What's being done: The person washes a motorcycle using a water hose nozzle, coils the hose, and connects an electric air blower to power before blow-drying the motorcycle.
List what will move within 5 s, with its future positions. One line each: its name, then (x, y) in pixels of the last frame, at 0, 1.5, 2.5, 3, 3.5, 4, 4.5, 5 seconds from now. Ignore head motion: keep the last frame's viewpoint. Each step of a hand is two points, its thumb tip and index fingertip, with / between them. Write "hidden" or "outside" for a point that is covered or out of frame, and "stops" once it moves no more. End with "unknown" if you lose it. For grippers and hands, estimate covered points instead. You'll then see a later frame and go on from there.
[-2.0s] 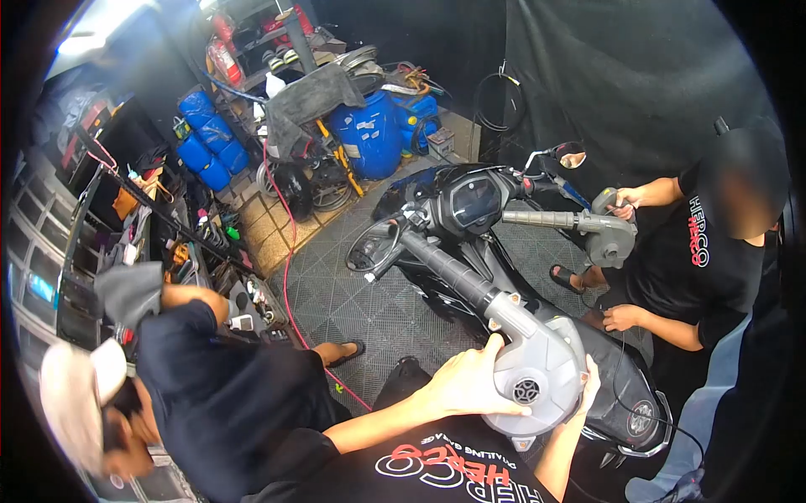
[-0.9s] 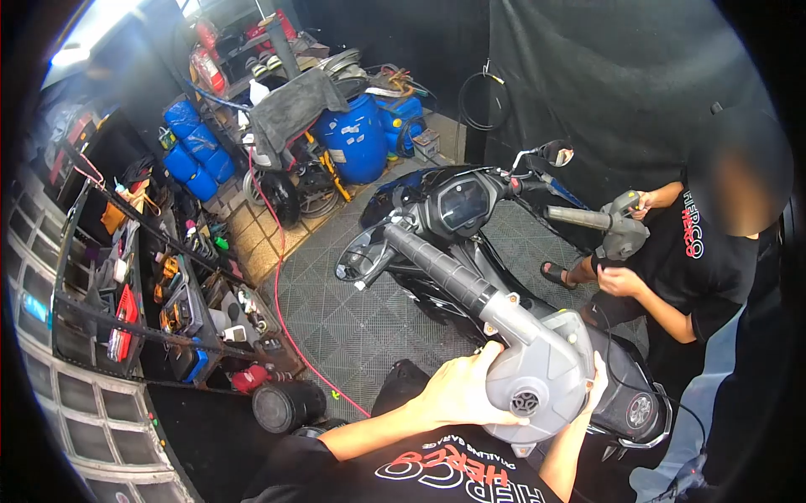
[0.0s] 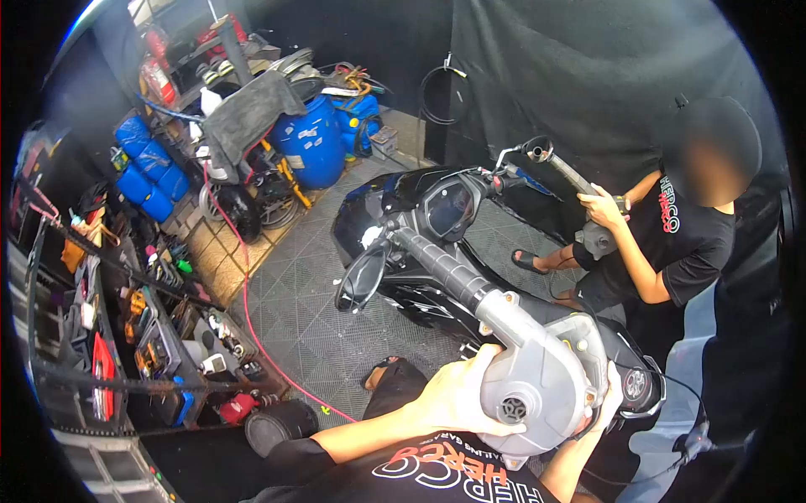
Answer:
grey electric air blower: (529, 365) (282, 459) (244, 212) (257, 165) (250, 167) (255, 192) (231, 209) (221, 194)
left hand: (515, 424)/(499, 349) (216, 449)/(282, 429) (209, 226)/(269, 217) (245, 165)/(295, 177) (227, 177)/(275, 181) (225, 212)/(275, 200) (270, 230)/(258, 268) (243, 253)/(244, 271)
right hand: (613, 360)/(594, 355) (327, 470)/(362, 447) (185, 211)/(230, 236) (207, 155)/(239, 175) (217, 143)/(254, 170) (239, 176)/(267, 194) (211, 205)/(237, 234) (206, 198)/(229, 214)

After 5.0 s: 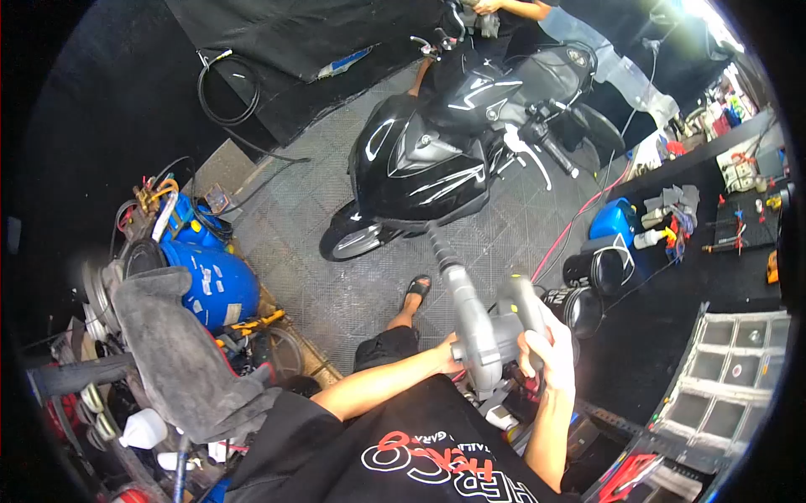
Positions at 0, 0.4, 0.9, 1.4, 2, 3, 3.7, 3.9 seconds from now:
grey electric air blower: (481, 329) (369, 301) (314, 261) (352, 283) (473, 326) (546, 283) (558, 242) (573, 236)
black blower power cord: hidden (445, 367) (379, 329) (389, 350) (526, 336) (580, 303) (596, 260) (606, 244)
left hand: (477, 331)/(492, 331) (437, 361)/(438, 372) (386, 343)/(395, 336) (384, 371)/(388, 371) (485, 398)/(482, 382) (561, 348)/(554, 333) (592, 290)/(576, 283) (608, 277)/(591, 272)
right hand: (525, 336)/(527, 296) (388, 299)/(401, 265) (332, 241)/(338, 236) (373, 277)/(385, 267) (488, 344)/(502, 320) (556, 297)/(559, 274) (573, 248)/(571, 231) (583, 241)/(582, 222)

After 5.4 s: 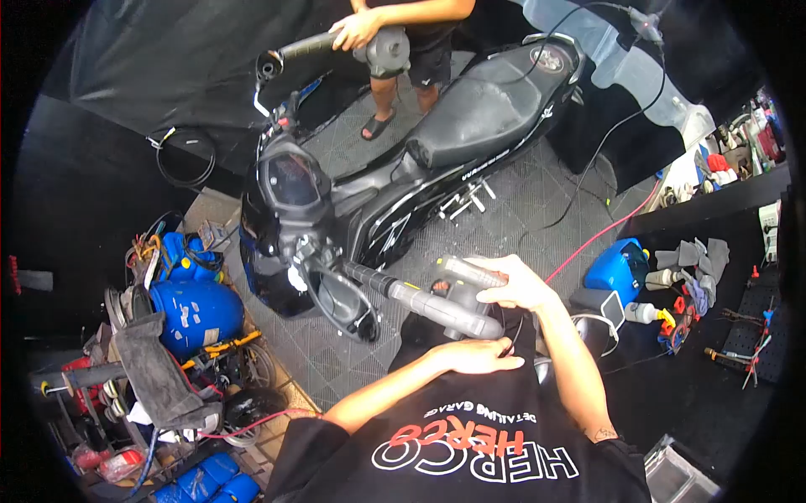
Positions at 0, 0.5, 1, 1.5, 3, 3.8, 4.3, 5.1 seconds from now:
grey electric air blower: (451, 306) (475, 235) (560, 180) (600, 166) (651, 112) (658, 136) (656, 172) (572, 206)
black blower power cord: (516, 332) (562, 238) (661, 163) (693, 138) (616, 100) (633, 108) (692, 136) (669, 195)
left hand: (519, 362)/(505, 353) (539, 291)/(517, 297) (586, 267)/(568, 268) (606, 250)/(587, 252) (582, 181)/(572, 192) (587, 177)/(580, 191) (600, 221)/(592, 232) (569, 278)/(573, 290)
right hand: (479, 302)/(466, 264) (492, 223)/(489, 198) (578, 181)/(576, 163) (622, 161)/(615, 153) (670, 101)/(660, 100) (675, 132)/(667, 127) (666, 166)/(655, 159) (582, 201)/(572, 184)

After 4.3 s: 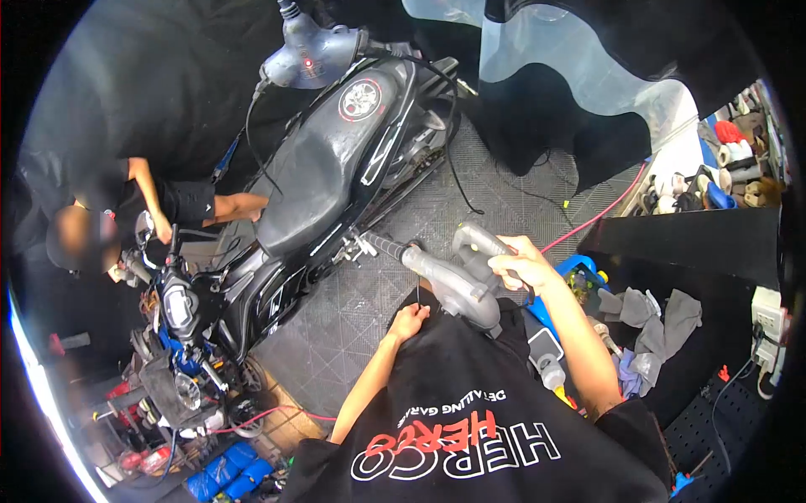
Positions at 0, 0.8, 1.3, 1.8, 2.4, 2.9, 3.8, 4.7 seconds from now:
grey electric air blower: (460, 283) (369, 305) (341, 321) (325, 336) (323, 341) (296, 363) (301, 390) (309, 340)
black blower power cord: (419, 297) (279, 406) (211, 418) (200, 408) (206, 414) (215, 419) (231, 312) (231, 312)
left hand: (428, 308)/(424, 316) (382, 367)/(392, 375) (316, 388)/(326, 389) (303, 389)/(312, 391) (306, 390)/(316, 393) (312, 393)/(321, 393) (329, 350)/(330, 343) (284, 284)/(268, 286)
right hand: (491, 265)/(479, 249) (378, 300)/(373, 277) (337, 308)/(337, 300) (332, 335)/(336, 311) (326, 339)/(331, 316) (300, 367)/(301, 342) (301, 397)/(304, 365) (310, 355)/(314, 321)

